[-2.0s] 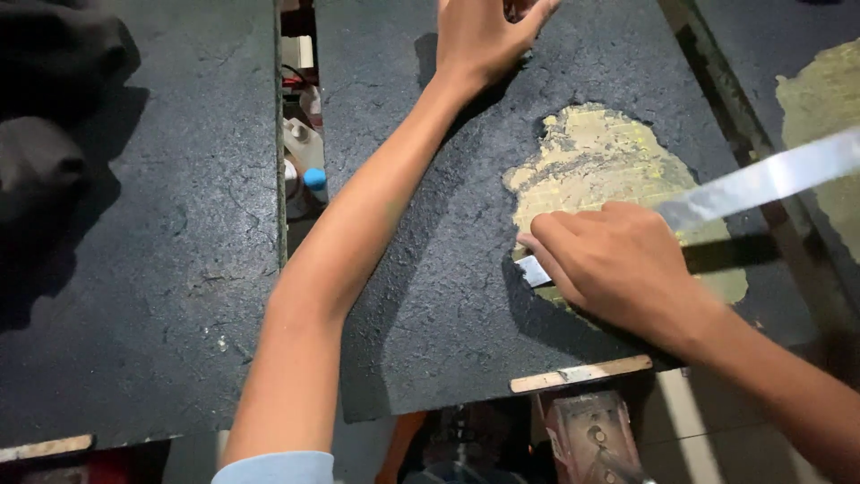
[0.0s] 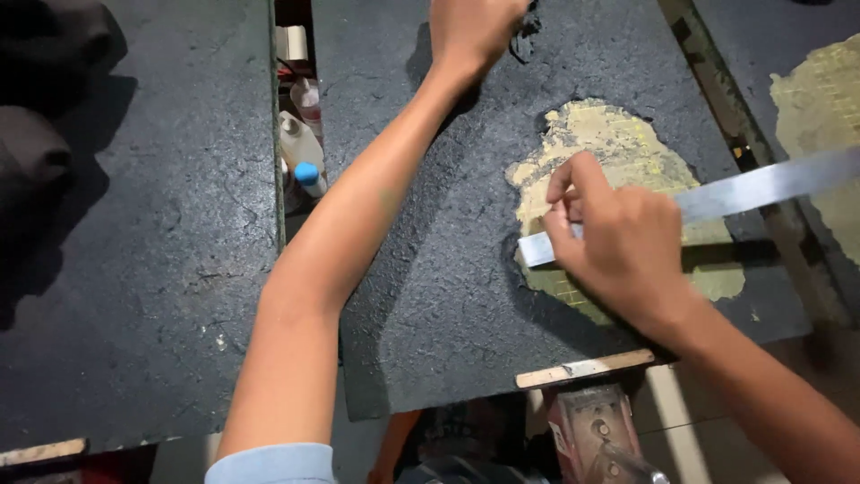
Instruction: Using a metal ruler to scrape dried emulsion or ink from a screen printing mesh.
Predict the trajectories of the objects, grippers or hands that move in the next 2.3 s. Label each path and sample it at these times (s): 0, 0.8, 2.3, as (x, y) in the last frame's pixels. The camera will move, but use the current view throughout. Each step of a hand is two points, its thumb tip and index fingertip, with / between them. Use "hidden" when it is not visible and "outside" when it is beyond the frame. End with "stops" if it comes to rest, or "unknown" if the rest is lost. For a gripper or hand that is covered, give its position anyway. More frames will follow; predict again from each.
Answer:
long metal ruler: (699, 203) (675, 238) (742, 216)
left hand: outside/(493, 13) (585, 66)/(548, 74) (527, 276)/(536, 261)
right hand: (550, 208)/(559, 197) (539, 230)/(545, 224) (596, 225)/(599, 244)

